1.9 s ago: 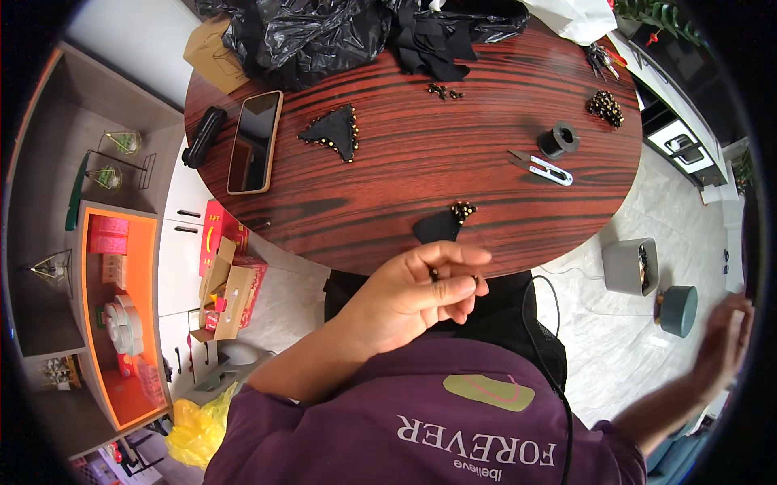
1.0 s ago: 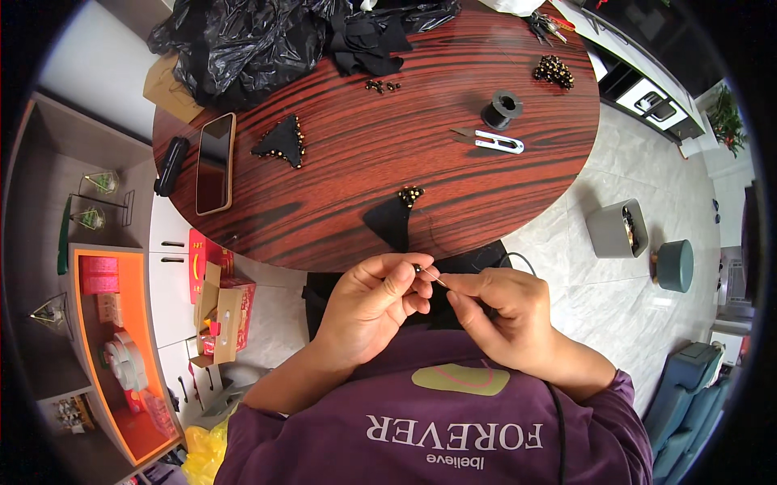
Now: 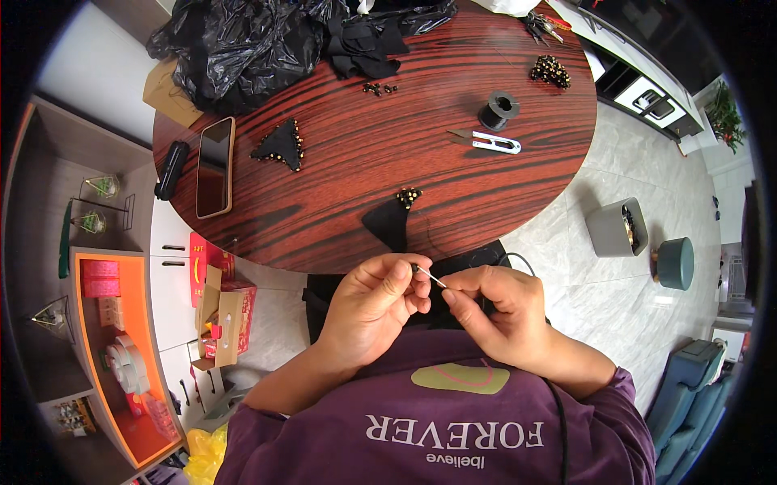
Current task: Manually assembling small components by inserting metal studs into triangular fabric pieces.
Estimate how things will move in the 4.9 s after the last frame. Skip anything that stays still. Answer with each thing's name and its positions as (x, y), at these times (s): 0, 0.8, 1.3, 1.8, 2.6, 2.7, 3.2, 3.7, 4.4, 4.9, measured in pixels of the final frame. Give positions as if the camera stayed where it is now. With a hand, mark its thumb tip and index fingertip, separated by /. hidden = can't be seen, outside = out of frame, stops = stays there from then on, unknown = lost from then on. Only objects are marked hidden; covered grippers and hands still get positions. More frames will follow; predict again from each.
sewing needle with black thread: (432, 278) (441, 273) (423, 272) (422, 275) (452, 256) (457, 256) (482, 253) (449, 254) (435, 269) (424, 272)
small bunch of black and gold beads: (411, 269) (406, 271) (408, 277) (413, 278) (414, 277) (419, 279) (427, 262) (422, 264) (423, 268) (441, 279)
right hand: (456, 298)/(452, 290) (452, 277)/(445, 266) (448, 287)/(437, 275) (445, 288)/(432, 276) (444, 276)/(446, 256) (443, 277)/(445, 255) (485, 248)/(486, 241) (459, 273)/(452, 258) (463, 285)/(451, 268) (449, 283)/(439, 262)

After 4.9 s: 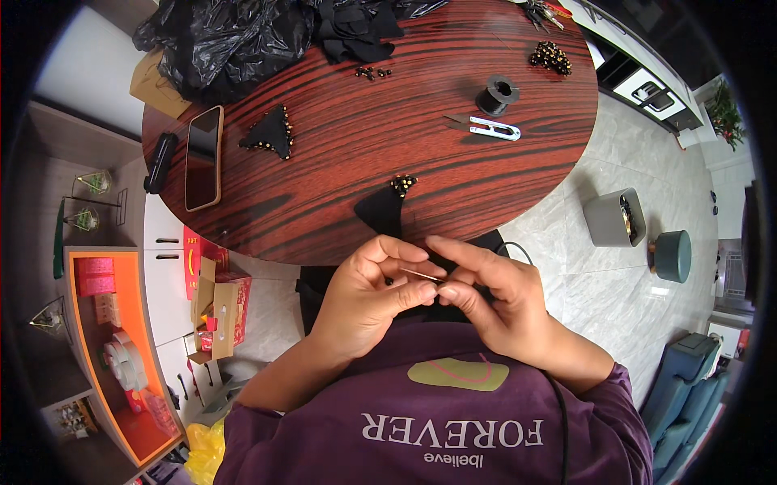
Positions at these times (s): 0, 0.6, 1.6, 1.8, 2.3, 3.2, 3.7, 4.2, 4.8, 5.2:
black triangular fabric piece with gold beads: (384, 207) (384, 207) (372, 201) (391, 211) (408, 237) (414, 234) (418, 238) (416, 243) (412, 253) (410, 229)
sewing needle with black thread: (420, 274) (462, 247) hidden hidden (447, 257) (456, 254) (451, 253) (446, 258) (429, 271) (414, 282)
small bunch of black and gold beads: (439, 283) (471, 266) (527, 240) hidden hidden hidden hidden hidden hidden hidden
left hand: (425, 287)/(423, 247) (359, 107)/(365, 94) (370, 208)/(374, 203) (377, 217)/(386, 212) (394, 241)/(403, 236) (401, 240)/(409, 230) (404, 239)/(420, 230) (406, 248)/(420, 238) (417, 264)/(413, 253) (407, 245)/(401, 237)
right hand: (448, 286)/(437, 264) (484, 268)/(468, 259) unknown

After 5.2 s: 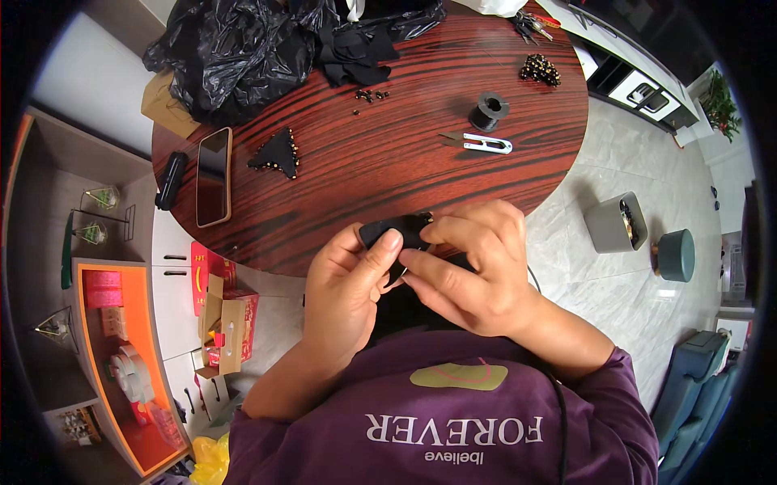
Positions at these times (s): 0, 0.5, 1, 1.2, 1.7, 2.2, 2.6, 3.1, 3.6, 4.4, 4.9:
black triangular fabric piece with gold beads: (393, 233) (376, 225) (359, 190) (389, 199) (268, 169) (211, 149) (174, 148) (195, 153) (276, 168) (415, 237) (406, 227)
left hand: (394, 248)/(389, 241) (383, 225)/(359, 234) (360, 202)/(332, 211) (380, 207)/(354, 210) (281, 151)/(271, 151) (217, 133)/(211, 135) (180, 130)/(178, 133) (197, 137)/(199, 139) (264, 157)/(279, 142) (428, 244)/(416, 235) (417, 234)/(403, 226)
right hand: (423, 264)/(415, 252) (451, 354)/(449, 347) (456, 207)/(451, 200) (425, 208)/(428, 211) (448, 335)/(458, 340) (475, 341)/(462, 305) (554, 329)/(561, 342) (567, 350)/(578, 358) (577, 340)/(583, 349) (460, 246)/(458, 217) (454, 247)/(464, 235)

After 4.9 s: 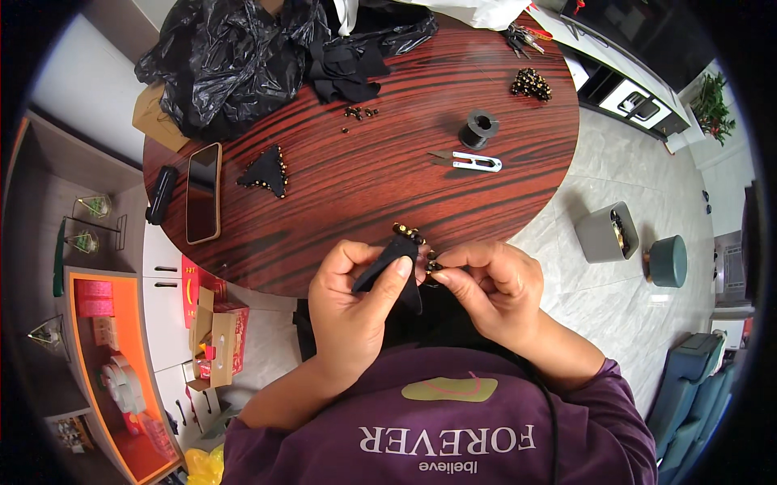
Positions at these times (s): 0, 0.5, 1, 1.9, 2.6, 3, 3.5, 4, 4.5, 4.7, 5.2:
black triangular fabric piece with gold beads: (393, 259) (388, 260) (389, 259) (390, 264) (391, 263) (397, 265) (394, 265) (400, 271) (403, 271) (410, 250) (412, 237)
left hand: (404, 266)/(391, 258) (399, 270)/(383, 263) (400, 267)/(385, 256) (412, 272)/(385, 261) (418, 273)/(391, 257) (418, 278)/(396, 265) (420, 276)/(397, 261) (421, 280)/(399, 269) (419, 283)/(397, 261) (419, 278)/(395, 254) (411, 275)/(392, 250)
right hand: (439, 278)/(449, 267) (447, 247)/(437, 260) (435, 257)/(420, 258) (435, 276)/(430, 264) (439, 272)/(439, 269) (445, 264)/(441, 266) (443, 268)/(436, 271) (448, 280)/(443, 267) (451, 275)/(446, 274) (449, 277)/(446, 277) (440, 272)/(440, 274)

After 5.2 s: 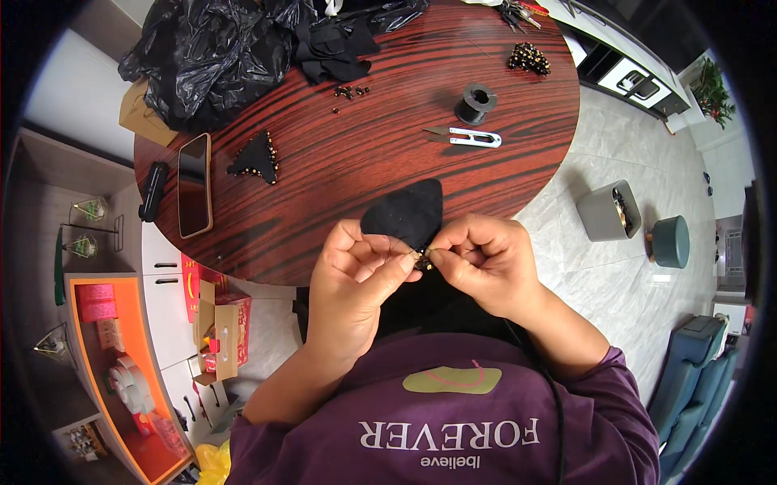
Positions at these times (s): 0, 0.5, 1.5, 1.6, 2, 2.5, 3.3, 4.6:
black triangular fabric piece with gold beads: (407, 218) (389, 240) (344, 236) (344, 239) (327, 236) (315, 246) (315, 251) (389, 265)
small bunch of black and gold beads: (422, 262) (424, 278) (392, 224) (387, 222) (353, 221) (321, 225) (318, 237) hidden
left hand: (407, 262)/(385, 234) (403, 258)/(404, 242) (360, 247)/(352, 224) (357, 247)/(348, 216) (332, 246)/(329, 210) (299, 237)/(307, 210) (301, 241)/(313, 212) (403, 274)/(402, 257)
right hand: (440, 258)/(439, 261) (432, 257)/(429, 249) (409, 332)/(444, 343) (408, 336)/(446, 347) (413, 332)/(454, 346) (439, 305)/(475, 328) (475, 272)/(508, 303) (408, 261)/(439, 265)

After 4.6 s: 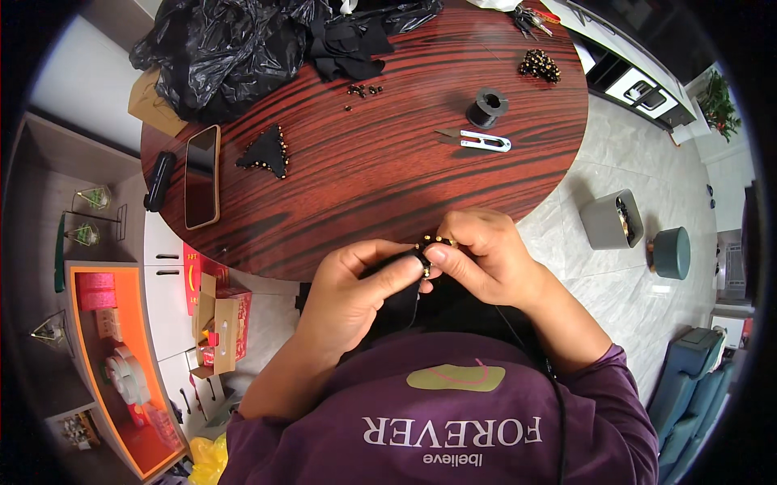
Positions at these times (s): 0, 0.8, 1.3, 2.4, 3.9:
black triangular fabric piece with gold beads: (407, 257) (339, 249) (331, 247) (274, 224) (380, 194)
left hand: (421, 266)/(420, 250) (333, 237)/(346, 222) (318, 227)/(333, 215) (287, 217)/(294, 199) (370, 200)/(375, 176)
right hand: (426, 254)/(455, 259) (496, 280)/(529, 289) (497, 273)/(517, 289) (723, 216)/(721, 211) (745, 256)/(743, 242)

